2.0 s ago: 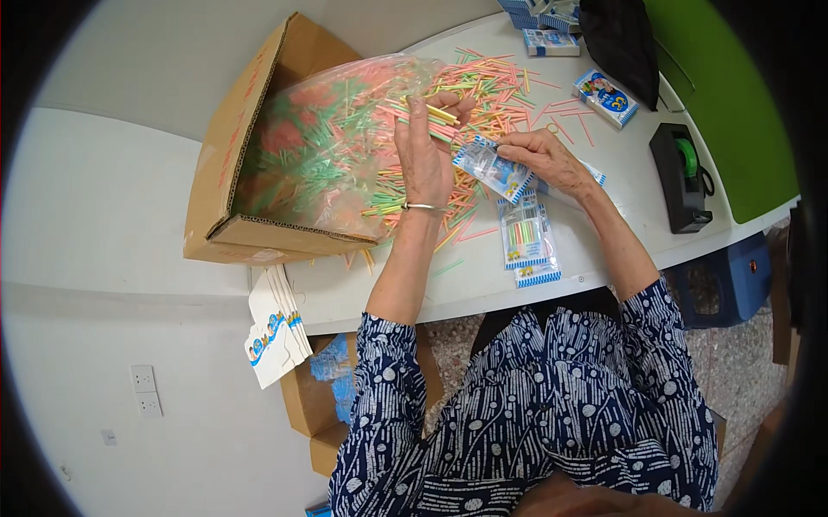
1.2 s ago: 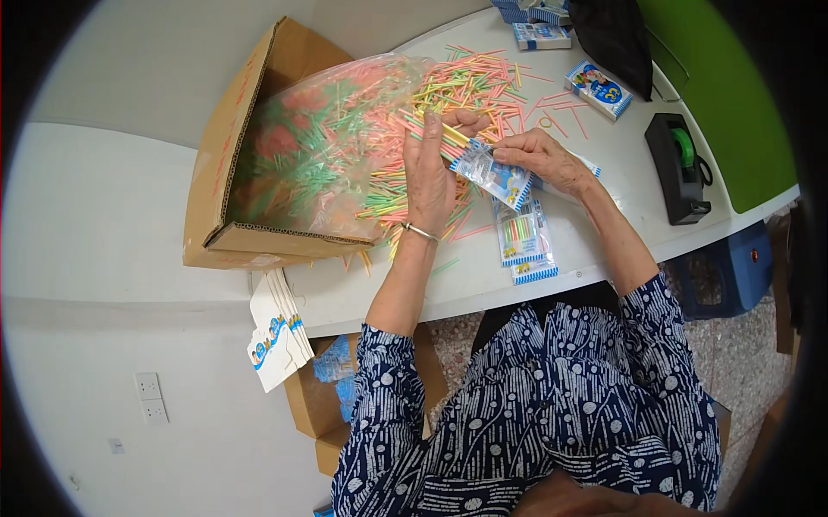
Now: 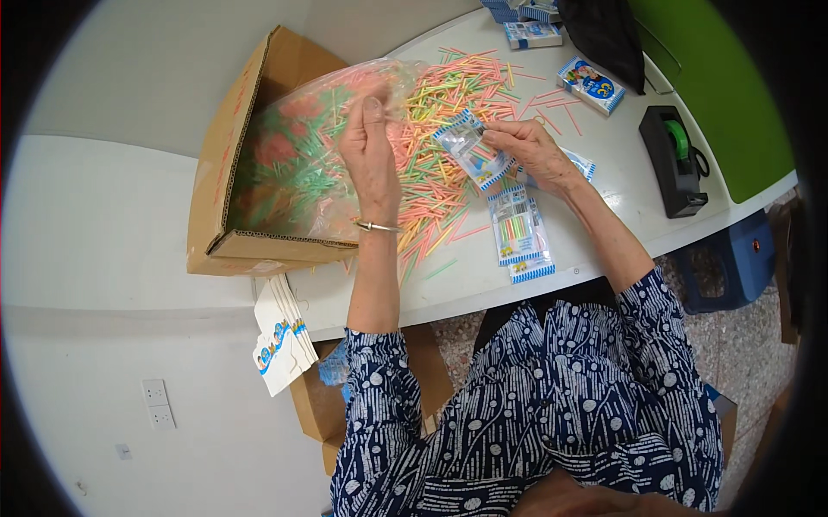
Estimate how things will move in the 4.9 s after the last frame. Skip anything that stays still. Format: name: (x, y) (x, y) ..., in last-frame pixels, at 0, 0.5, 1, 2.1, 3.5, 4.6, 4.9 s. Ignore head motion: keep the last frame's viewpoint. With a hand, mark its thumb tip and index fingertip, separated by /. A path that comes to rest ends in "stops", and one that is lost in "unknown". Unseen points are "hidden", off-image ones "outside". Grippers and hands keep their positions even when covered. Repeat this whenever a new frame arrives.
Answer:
clear pouch with blue striped ends: (474, 150) (482, 159) (490, 176) (492, 248) stops
clear pouch with blue striped ends: hidden hidden hidden (536, 170) (526, 174) (501, 122) (461, 108)
bunch of colorful thin sticks: (479, 151) (485, 167) (494, 185) (493, 252) stops
bunch of colorful thin sticks: hidden hidden hidden hidden hidden (387, 138) (408, 124)
left hand: (378, 99)/(397, 90) (467, 137)/(467, 117) (487, 159)/(478, 125) (518, 151)/(513, 142) (505, 160)/(500, 158) (408, 145)/(405, 145) (414, 105)/(434, 103)
right hand: (487, 137)/(475, 141) (487, 158)/(481, 159) (486, 190)/(501, 194) (540, 151)/(539, 136) (531, 159)/(542, 160) (518, 116)/(513, 126) (475, 106)/(459, 102)

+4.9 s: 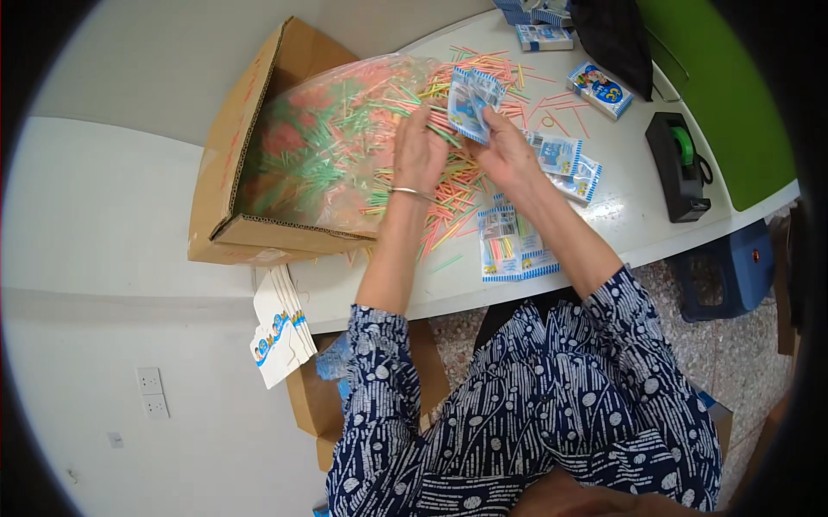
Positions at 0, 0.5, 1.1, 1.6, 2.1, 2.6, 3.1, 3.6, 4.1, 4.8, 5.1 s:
clear pouch with blue striped ends: (474, 105) (468, 102) (472, 98) (482, 139) (486, 122) (487, 145) (491, 150) (491, 149) (479, 148) (481, 150) (484, 169)
bunch of colorful thin sticks: (422, 118) (433, 124) (412, 114) (403, 104) (406, 104) (410, 101) (432, 115) (436, 125) (448, 126) (483, 158) (486, 175)
left hand: (428, 98)/(448, 98) (455, 114)/(450, 107) (403, 97)/(414, 98) (386, 84)/(418, 82) (392, 83)/(426, 80) (393, 81)/(432, 78) (429, 90)/(464, 95) (433, 107)/(471, 104) (422, 102)/(445, 102) (468, 121)/(470, 114) (477, 145)/(475, 126)
right hand: (488, 103)/(472, 99) (480, 103)/(466, 96) (484, 98)/(477, 99) (494, 133)/(496, 137) (499, 117)/(496, 115) (498, 134)/(494, 147) (501, 143)/(491, 152) (500, 141)/(489, 150) (492, 137)/(477, 144) (487, 137)/(473, 138) (487, 179)/(484, 179)

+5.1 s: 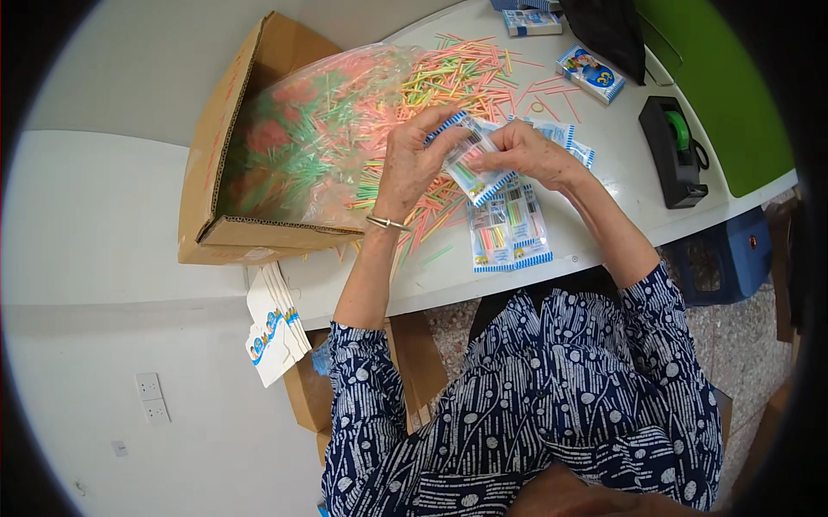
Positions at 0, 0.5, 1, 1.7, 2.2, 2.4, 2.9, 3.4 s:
clear pouch with blue striped ends: (471, 158) (486, 232) stops
clear pouch with blue striped ends: hidden (479, 134) (477, 140) (482, 138) (517, 99) (517, 96) (516, 89) (480, 78)
bunch of colorful thin sticks: (474, 164) (487, 234) stops
bunch of colorful thin sticks: hidden hidden hidden hidden hidden hidden (425, 104) (444, 104)
left hand: (463, 133)/(460, 115) (481, 210)/(480, 186) (458, 131)/(444, 117) (464, 118)/(459, 113) (451, 159)/(458, 126) (455, 145)/(454, 126) (450, 119)/(445, 116) (434, 82)/(447, 82)
right hand: (474, 169)/(472, 168) (517, 131)/(526, 116) (492, 135)/(502, 127) (487, 123)/(496, 127) (528, 96)/(529, 107) (529, 94)/(530, 106) (527, 88)/(526, 102) (474, 86)/(460, 84)

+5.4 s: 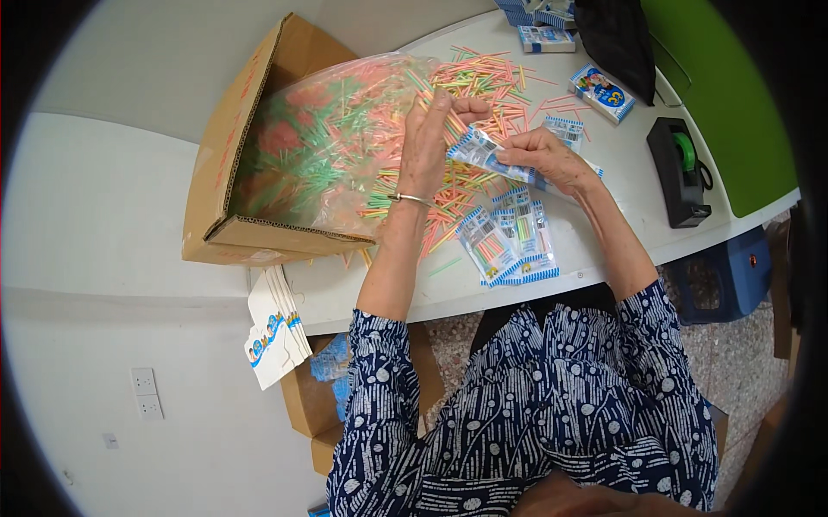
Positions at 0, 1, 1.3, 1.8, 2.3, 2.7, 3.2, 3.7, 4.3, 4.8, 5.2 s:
clear pouch with blue striped ends: (492, 155) (482, 146) (480, 158) (485, 227) (476, 246) stops
clear pouch with blue striped ends: (561, 138) (561, 138) (561, 138) (561, 138) (561, 139) (524, 123) (516, 174) (525, 193) (572, 125) (567, 129) (531, 99)
bunch of colorful thin sticks: (444, 114) (486, 152) (486, 160) (490, 224) (477, 251) stops
bunch of colorful thin sticks: hidden hidden hidden hidden hidden hidden hidden hidden hidden (477, 121) (428, 114)
left hand: (439, 86)/(471, 101) (469, 133)/(463, 113) (474, 138)/(464, 111) (483, 202)/(486, 180) (511, 185)/(501, 164) (517, 122)/(518, 127) (495, 157)/(494, 151) (501, 167)/(498, 165) (490, 160)/(509, 134) (490, 147)/(493, 139) (430, 99)/(441, 99)
right hand: (500, 157)/(496, 162) (496, 138)/(483, 133) (487, 167)/(481, 165) (510, 199)/(505, 195) (560, 162)/(562, 150) (547, 160)/(547, 135) (526, 176)/(525, 173) (534, 177)/(544, 184) (583, 123)/(580, 133) (576, 129)/(575, 138) (532, 103)/(524, 107)

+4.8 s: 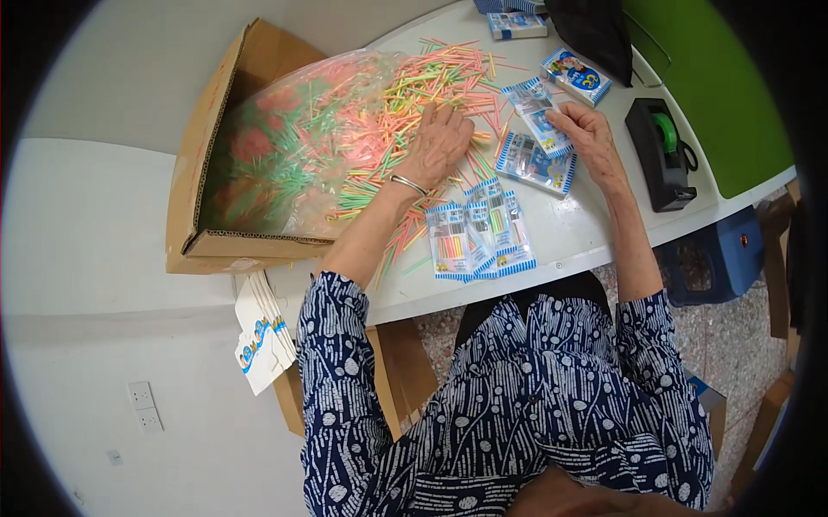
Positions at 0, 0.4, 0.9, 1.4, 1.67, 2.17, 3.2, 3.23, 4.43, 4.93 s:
clear pouch with blue striped ends: (538, 116) (498, 88) (475, 88) (463, 91) (464, 85) (468, 135) (478, 146) (478, 144) (463, 182) (458, 203)
bunch of colorful thin sticks: (446, 114) (394, 111) (432, 120) (433, 121) (417, 116) (387, 93) (422, 118) (422, 118) (467, 189) (462, 209)
left hand: (462, 140)/(464, 131) (396, 96)/(408, 94) (435, 97)/(435, 96) (424, 96)/(432, 100) (399, 93)/(408, 96) (363, 71)/(387, 69) (423, 96)/(452, 99) (422, 97)/(451, 99) (472, 153)/(461, 129) (464, 181)/(454, 156)
right hand: (549, 115)/(548, 125) (501, 92)/(493, 96) (464, 94)/(454, 92) (463, 93)/(455, 92) (477, 82)/(473, 83) (481, 136)/(482, 145) (489, 148)/(489, 161) (489, 148)/(488, 161) (468, 193)/(501, 202) (462, 217)/(487, 224)

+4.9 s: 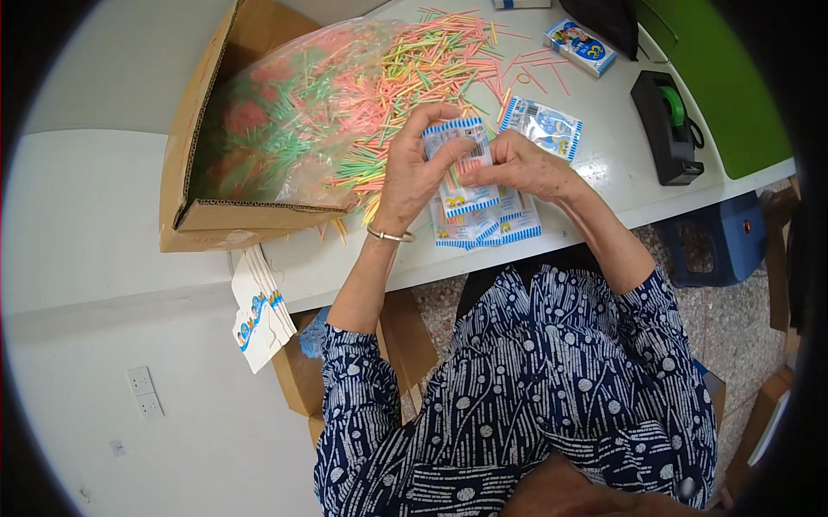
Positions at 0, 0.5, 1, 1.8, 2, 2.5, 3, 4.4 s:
clear pouch with blue striped ends: (462, 165) (440, 221) stops
clear pouch with blue striped ends: (541, 129) (539, 130) (531, 103) (534, 123) (530, 123) (512, 123) (510, 107) (454, 46)
bunch of colorful thin sticks: (466, 172) (442, 228) stops
left hand: (468, 144)/(458, 119) (452, 186)/(438, 161) (511, 106)/(503, 93) (505, 111)/(507, 104) (497, 109)/(501, 99) (487, 103)/(485, 99) (436, 103)/(442, 72) (419, 62)/(420, 57)
right hand: (466, 181)/(491, 189) (543, 119)/(552, 111) (538, 107)/(535, 89) (536, 119)/(546, 117) (533, 115)/(542, 112) (523, 117)/(542, 130) (528, 108)/(548, 125) (450, 58)/(440, 58)

